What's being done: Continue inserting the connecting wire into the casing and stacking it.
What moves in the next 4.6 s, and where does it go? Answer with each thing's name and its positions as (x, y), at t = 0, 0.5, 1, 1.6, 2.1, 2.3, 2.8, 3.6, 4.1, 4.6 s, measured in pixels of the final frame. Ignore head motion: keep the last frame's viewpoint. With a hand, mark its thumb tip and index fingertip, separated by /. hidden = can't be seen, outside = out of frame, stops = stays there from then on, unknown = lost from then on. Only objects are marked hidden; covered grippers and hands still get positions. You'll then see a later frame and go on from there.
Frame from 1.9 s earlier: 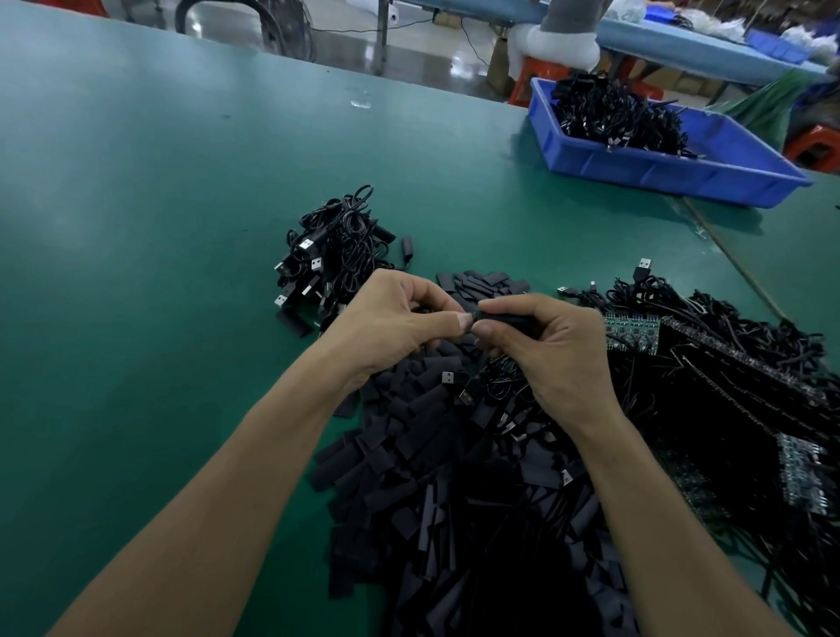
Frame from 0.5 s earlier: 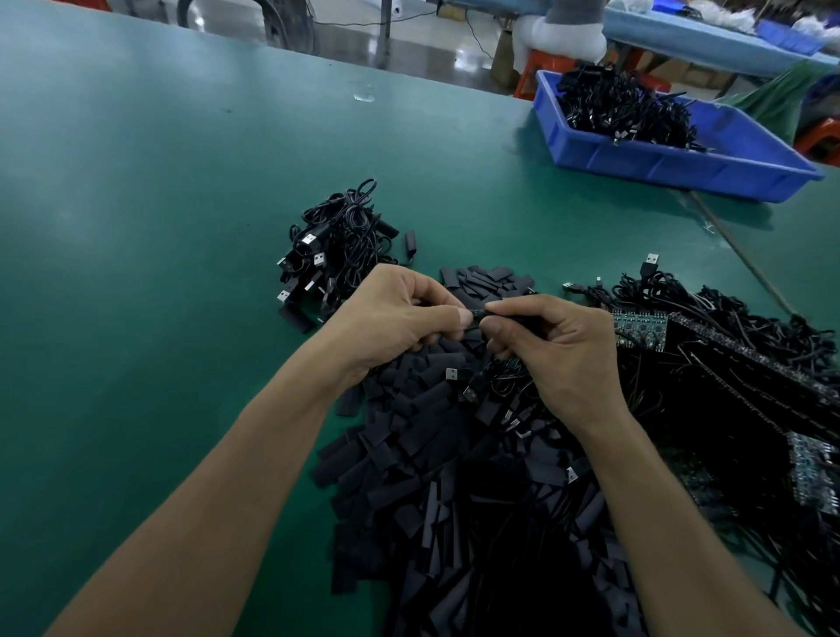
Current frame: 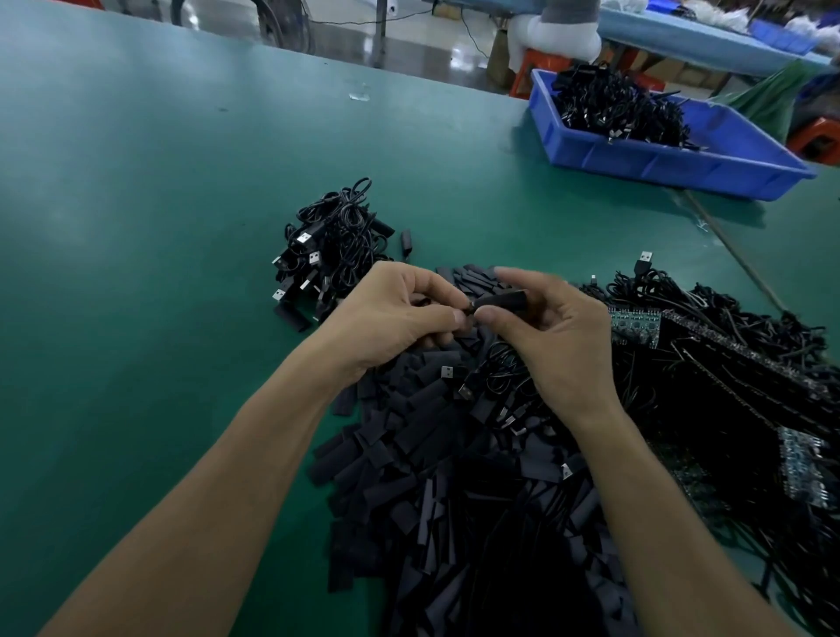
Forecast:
black USB cable with small circuit board: (466, 310) (458, 304) (466, 297) (366, 177) (360, 195) (347, 200) stops
black sleeve casing: (503, 302) (492, 285) (527, 263) (357, 143) (351, 157) (342, 168) stops
green circuit board strip with attached cables: (630, 327) (630, 327) (630, 327) (571, 319) (564, 296) (556, 287) (538, 290) (586, 275) (604, 311) (604, 311)
black USB cable with small circuit board: hidden hidden hidden hidden hidden hidden (513, 289) (452, 240) (424, 245) (437, 259)
left hand: (458, 319)/(460, 312) (459, 316)/(436, 297) (491, 326)/(463, 286) (381, 185)/(359, 180) (380, 217)/(344, 171) (465, 233)/(448, 230) (521, 297)/(507, 301) (469, 189)/(476, 207) (409, 257)/(427, 231) (425, 268)/(433, 262)
right hand: (476, 308)/(497, 270) (479, 294)/(504, 263) (509, 270)/(541, 250) (559, 325)/(567, 299) (564, 288)/(566, 298) (546, 277)/(551, 288) (515, 290)/(517, 296) (583, 253)/(578, 246) (423, 368)/(431, 337) (436, 339)/(446, 341)

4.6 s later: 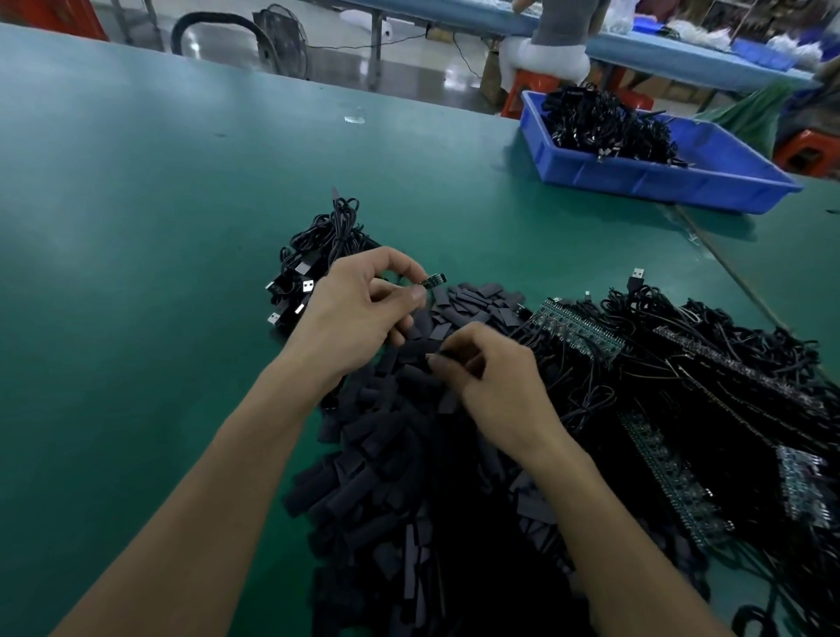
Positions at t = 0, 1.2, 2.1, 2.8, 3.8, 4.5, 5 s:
black USB cable with small circuit board: (429, 282) (458, 315) (459, 344) (454, 342) (460, 338) (464, 331) (457, 321)
black sleeve casing: (446, 357) (505, 320) (500, 342) (495, 337) (499, 333) (490, 314) (489, 289)
left hand: (418, 290)/(425, 286) (445, 317)/(462, 310) (451, 339)/(464, 327) (462, 332)/(436, 341) (454, 326)/(460, 343) (465, 323)/(461, 340) (467, 310)/(468, 329)
right hand: (430, 360)/(440, 363) (479, 321)/(490, 295) (480, 352)/(475, 324) (466, 344)/(466, 319) (474, 337)/(472, 314) (493, 310)/(512, 292) (466, 303)/(502, 261)

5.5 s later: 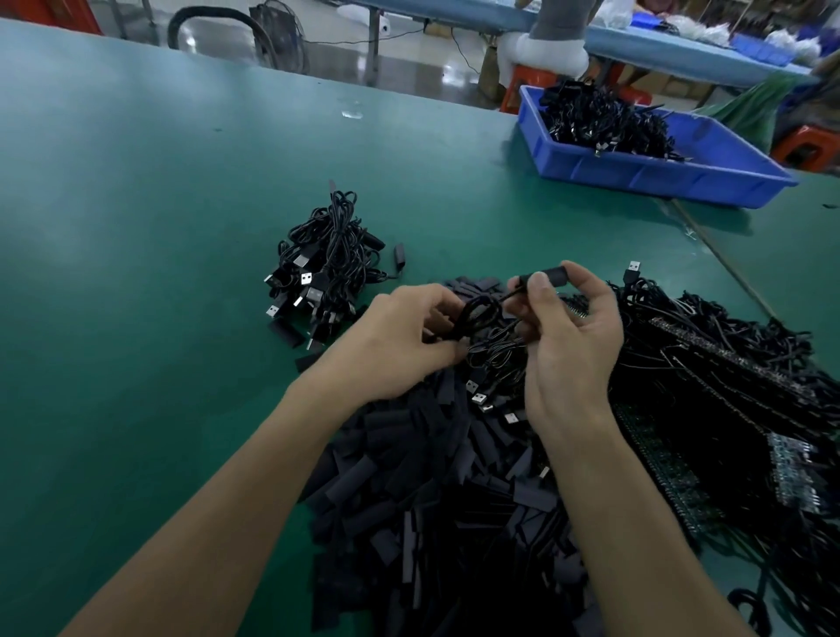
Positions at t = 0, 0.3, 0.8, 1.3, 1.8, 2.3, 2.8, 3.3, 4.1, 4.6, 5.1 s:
green circuit board strip with attached cables: (564, 313) (552, 307) (557, 299) (532, 267) (509, 254) (522, 268) (561, 306) stops
black USB cable with small circuit board: (478, 313) (387, 210) (372, 237) (340, 226) stops
black sleeve casing: (546, 278) (405, 198) hidden hidden hidden hidden hidden hidden hidden hidden hidden
black USB cable with small circuit board: hidden hidden hidden hidden (491, 257) (466, 254) (434, 210) (429, 266) (455, 301) stops
black sleeve casing: hidden hidden hidden hidden hidden hidden hidden (422, 322) (504, 306) stops
left hand: (471, 348)/(472, 320) (385, 221)/(390, 202) (368, 248)/(350, 205) (463, 243)/(453, 223) (494, 262)/(488, 263) (475, 231)/(476, 243) (428, 204)/(437, 208) (410, 277)/(422, 257) (439, 301)/(451, 296) (443, 301)/(455, 305) (445, 305)/(453, 310)
right hand: (531, 278)/(559, 265) (562, 295)/(564, 269) (544, 305)/(566, 283) (531, 253)/(527, 257) (501, 254)/(501, 256) (517, 248)/(517, 253) (440, 321)/(441, 301) (420, 326)/(416, 321) (485, 304)/(491, 288) (490, 300)/(494, 298) (480, 304)/(486, 289)

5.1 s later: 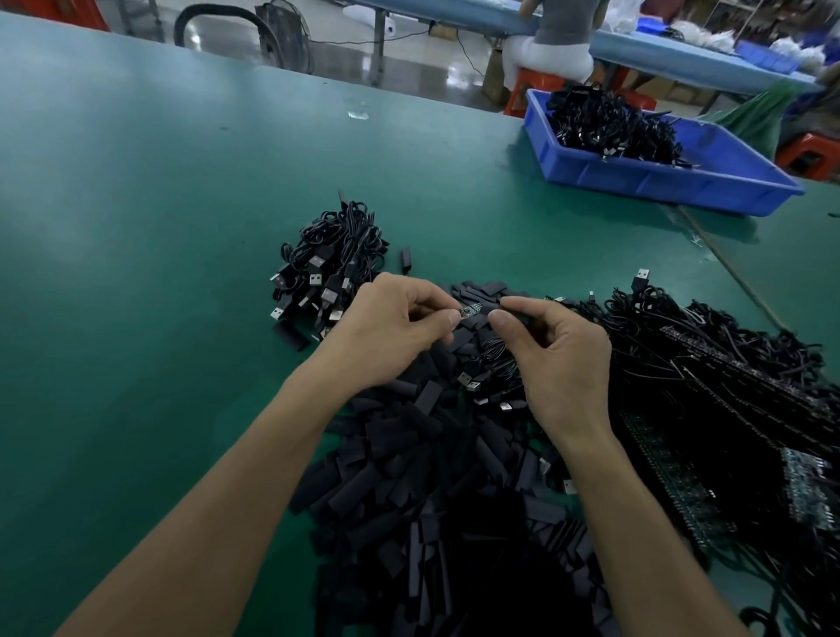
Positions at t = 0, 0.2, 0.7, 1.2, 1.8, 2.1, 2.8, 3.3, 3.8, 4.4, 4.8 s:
black USB cable with small circuit board: (466, 311) (468, 317) (465, 328) stops
black sleeve casing: (514, 317) (512, 318) (505, 332) (502, 334) (505, 331) (506, 329) (505, 341) (503, 338) (504, 335) (501, 339) (500, 318)
left hand: (454, 313)/(462, 317) (452, 319)/(464, 315) (459, 328)/(445, 329) (451, 325)/(449, 329) (456, 327)/(454, 324) (460, 326)/(465, 321) (461, 339)/(464, 332) (461, 338)/(456, 320) (459, 333)/(457, 330) (460, 339)/(460, 335) (461, 337)/(462, 318)
right hand: (490, 312)/(496, 297) (488, 317)/(494, 298) (481, 331)/(483, 312) (476, 333)/(477, 307) (476, 329)/(477, 308) (482, 326)/(479, 315) (469, 339)/(474, 313) (469, 341)/(473, 319) (476, 343)/(486, 308) (472, 341)/(478, 317) (478, 323)/(511, 282)

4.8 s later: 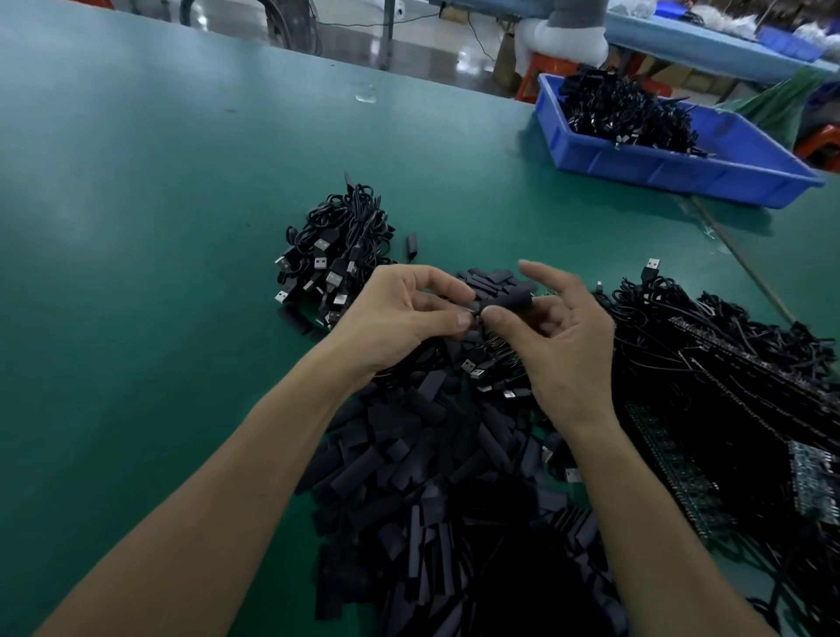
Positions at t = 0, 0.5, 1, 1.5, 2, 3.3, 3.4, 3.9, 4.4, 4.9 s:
green circuit board strip with attached cables: (583, 306) (583, 306) (574, 306) (567, 305) (562, 305) (569, 249) (571, 251) (588, 280) (592, 306) (592, 306)
black USB cable with small circuit board: (471, 311) (468, 301) (484, 306) (499, 303) (371, 199) (362, 205) stops
black sleeve casing: (507, 302) (495, 283) (527, 270) (558, 250) (381, 159) (391, 151) stops
black USB cable with small circuit board: hidden hidden hidden hidden hidden (532, 260) (533, 261) (448, 246) (446, 257) (456, 283)
left hand: (466, 323)/(468, 303) (470, 310)/(463, 289) (496, 320)/(479, 304) (508, 317)/(499, 305) (365, 186)/(354, 155) (530, 259)/(530, 266) (533, 258)/(532, 267) (450, 186)/(457, 201) (425, 254)/(440, 238) (451, 293)/(447, 282)
right hand: (484, 309)/(518, 267) (479, 296)/(515, 258) (517, 274)/(538, 258) (561, 248)/(580, 242) (558, 316)/(575, 291) (538, 261)/(546, 258) (539, 264)/(547, 261) (569, 271)/(580, 266) (464, 304)/(478, 300) (457, 304)/(457, 293)

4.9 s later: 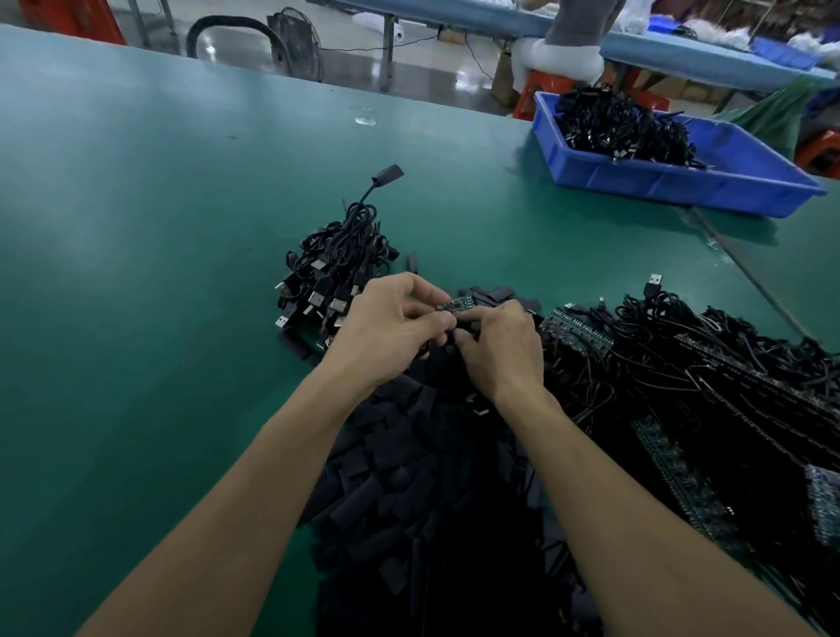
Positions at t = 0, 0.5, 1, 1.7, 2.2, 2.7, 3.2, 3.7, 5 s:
black USB cable with small circuit board: (454, 306) (455, 299) (469, 311) (475, 314) (476, 325) (475, 330) (477, 337) (475, 337) (474, 287)
black sleeve casing: hidden (497, 293) (520, 317) (520, 322) (518, 324) (513, 335) (514, 337) (514, 338) (545, 258)
left hand: (449, 316)/(445, 305) (446, 310)/(440, 299) (457, 318)/(455, 311) (468, 321)/(462, 319) (465, 336)/(463, 328) (479, 337)/(466, 334) (483, 337)/(475, 350) (476, 339)/(475, 353) (479, 307)/(480, 264)
right hand: (457, 325)/(457, 313) (501, 303)/(498, 278) (497, 313)/(503, 294) (493, 324)/(505, 295) (494, 331)/(498, 304) (490, 340)/(489, 318) (491, 341)/(485, 316) (490, 340)/(488, 320) (555, 270)/(582, 247)

